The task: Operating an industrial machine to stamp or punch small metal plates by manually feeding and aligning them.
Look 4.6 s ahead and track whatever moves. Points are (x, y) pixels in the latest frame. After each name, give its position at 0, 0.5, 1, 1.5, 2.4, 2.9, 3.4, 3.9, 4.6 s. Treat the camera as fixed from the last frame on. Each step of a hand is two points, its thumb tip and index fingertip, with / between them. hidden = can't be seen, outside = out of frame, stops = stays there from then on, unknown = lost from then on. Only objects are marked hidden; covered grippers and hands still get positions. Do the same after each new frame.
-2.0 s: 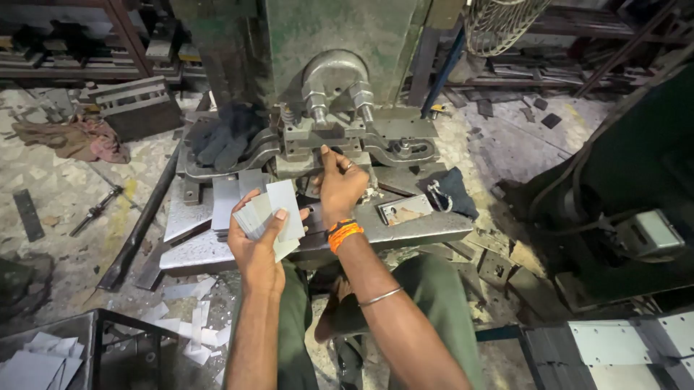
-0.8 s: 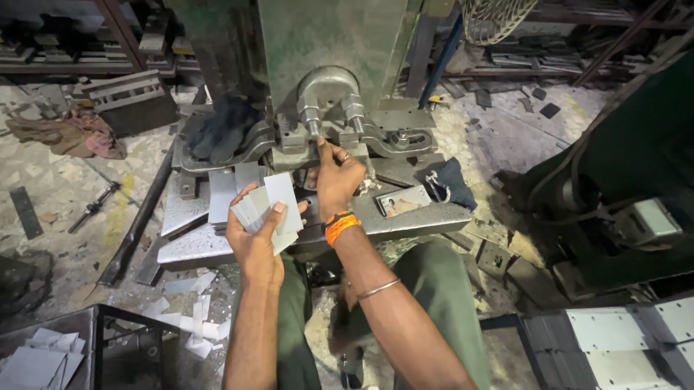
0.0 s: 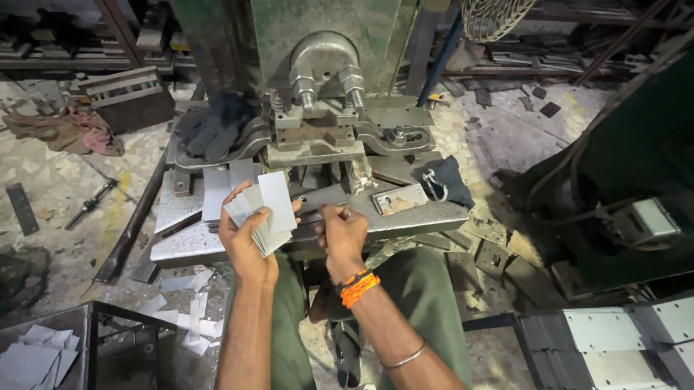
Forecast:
fanned stack of blank metal plates: (264, 211) (260, 212) (255, 213) (264, 214) (272, 199) (271, 199) (268, 201) stops
small rectangular metal plate: (276, 199) (289, 196) (313, 139) (318, 130) stops
left hand: (266, 214)/(248, 182) (282, 205)/(254, 182) (254, 196)/(240, 176) (235, 198)/(247, 175) (273, 201)/(249, 167) (273, 200)/(249, 168) stops
right hand: (324, 208)/(324, 215) (299, 200)/(300, 199) (317, 148)/(313, 148) (311, 135)/(311, 141) stops

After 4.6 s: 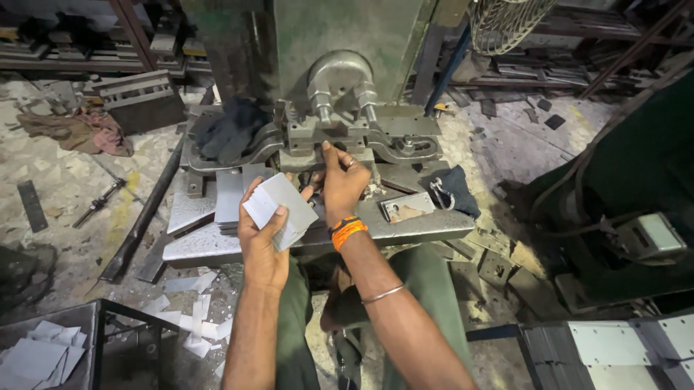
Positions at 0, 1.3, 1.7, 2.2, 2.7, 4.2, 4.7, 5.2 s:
small rectangular metal plate: hidden (301, 202) (305, 209) (326, 160) (331, 137) (331, 134) (331, 137) (336, 137)
right hand: (326, 143)/(321, 150) (325, 201)/(321, 205) (318, 209)/(318, 207) (345, 166)/(335, 171) (325, 138)/(324, 146) (330, 139)/(326, 148) (329, 139)/(324, 146) (330, 140)/(331, 149)

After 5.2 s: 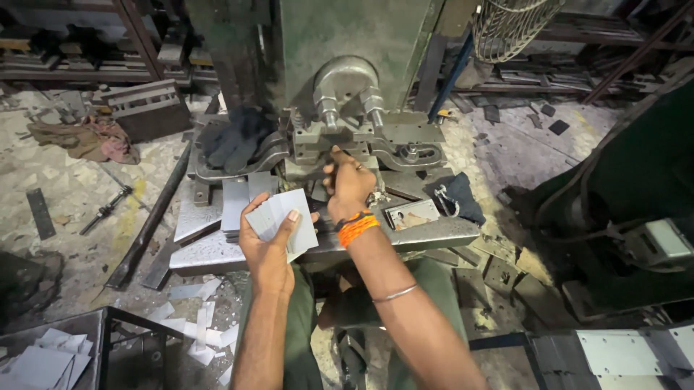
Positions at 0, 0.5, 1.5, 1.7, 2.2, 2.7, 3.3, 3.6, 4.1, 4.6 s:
small rectangular metal plate: (339, 145) (339, 192) hidden hidden hidden hidden hidden hidden hidden hidden
small rectangular metal plate: hidden hidden hidden hidden hidden hidden (316, 214) (340, 167) (336, 147) (338, 139)
left hand: (298, 216)/(268, 195) (279, 214)/(266, 194) (290, 221)/(262, 197) (291, 222)/(263, 198) (290, 221)/(262, 197) (290, 221)/(262, 198) (304, 220)/(273, 198) (293, 215)/(265, 196) stops
right hand: (334, 148)/(335, 157) (343, 200)/(343, 209) (327, 227)/(326, 205) (325, 234)/(322, 214) (321, 232)/(321, 207) (324, 232)/(328, 205) (327, 214)/(325, 217) (349, 178)/(340, 179) (328, 150)/(330, 156) (339, 149)/(333, 160)

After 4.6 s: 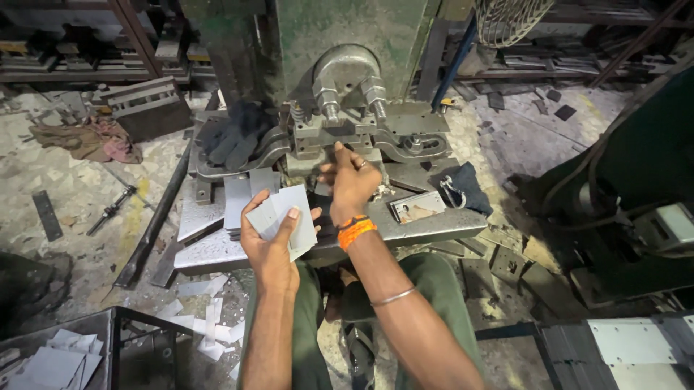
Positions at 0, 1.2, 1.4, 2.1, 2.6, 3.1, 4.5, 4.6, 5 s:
fanned stack of blank metal plates: (283, 220) (283, 221) (283, 221) (284, 221) (281, 223) (269, 227) stops
small rectangular metal plate: (338, 133) (339, 141) (337, 140) (339, 144) (336, 143) (332, 211) hidden hidden hidden
stack of punched metal plates: hidden hidden hidden hidden hidden (318, 233) (334, 222) stops
left hand: (296, 212)/(267, 193) (295, 211)/(267, 193) (296, 213)/(266, 194) (297, 213)/(267, 194) (296, 215)/(266, 195) (259, 221)/(244, 197) (268, 222)/(246, 201) stops
right hand: (340, 143)/(334, 155) (336, 146)/(331, 153) (335, 144)/(330, 150) (336, 147)/(332, 152) (332, 143)/(335, 153) (333, 219)/(332, 226) (337, 233)/(335, 212) (338, 241)/(336, 214) (341, 238)/(337, 222)

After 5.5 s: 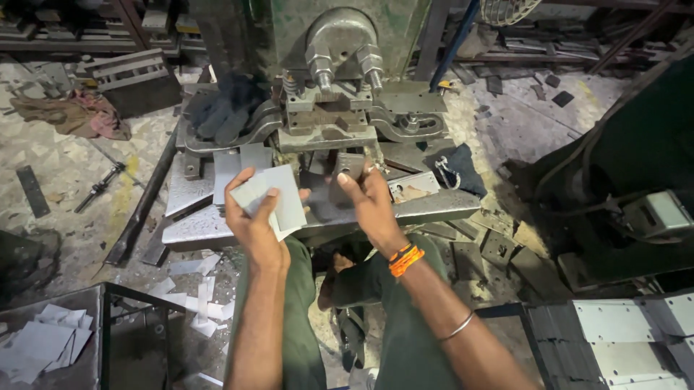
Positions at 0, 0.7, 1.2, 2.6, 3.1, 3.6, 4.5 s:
fanned stack of blank metal plates: (271, 200) (301, 201) (296, 201) (301, 204) stops
stack of punched metal plates: (348, 177) (339, 187) (363, 191) (411, 189) (407, 183) stops
left hand: (275, 190)/(250, 168) (310, 194)/(296, 168) (305, 191)/(289, 168) (308, 196)/(293, 173) stops
right hand: (337, 178)/(339, 175) (333, 196)/(344, 171) (368, 203)/(371, 188) (427, 196)/(421, 182) (426, 183)/(420, 170) (434, 179)/(414, 167) (413, 201)/(400, 171)

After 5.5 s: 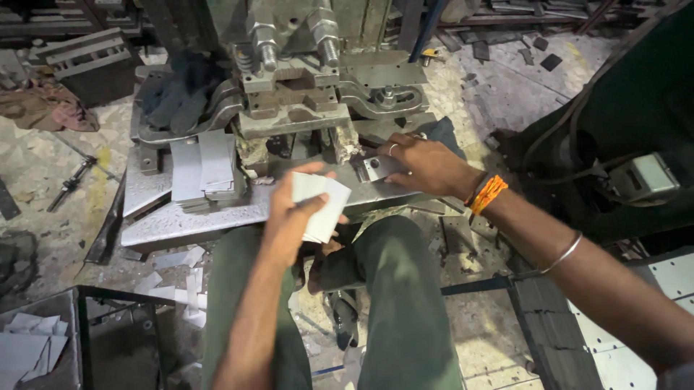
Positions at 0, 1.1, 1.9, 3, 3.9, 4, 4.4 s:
fanned stack of blank metal plates: (319, 205) (360, 207) (347, 205) (316, 201) (259, 180) (255, 181) (248, 175)
small rectangular metal plate: hidden hidden hidden (327, 201) (308, 131) (300, 111) (298, 94)
stack of punched metal plates: (383, 167) (387, 161) (389, 158) (385, 145) stops
left hand: (325, 198)/(319, 166) (368, 197)/(362, 168) (351, 194)/(345, 166) (320, 191)/(310, 163) (264, 177)/(236, 155) (258, 182)/(231, 151) (258, 184)/(219, 149)
right hand: (394, 182)/(379, 152) (395, 177)/(383, 147) (397, 173)/(384, 143) (392, 165)/(379, 126) (318, 142)/(313, 146) (314, 125)/(304, 125) (290, 98)/(292, 109)

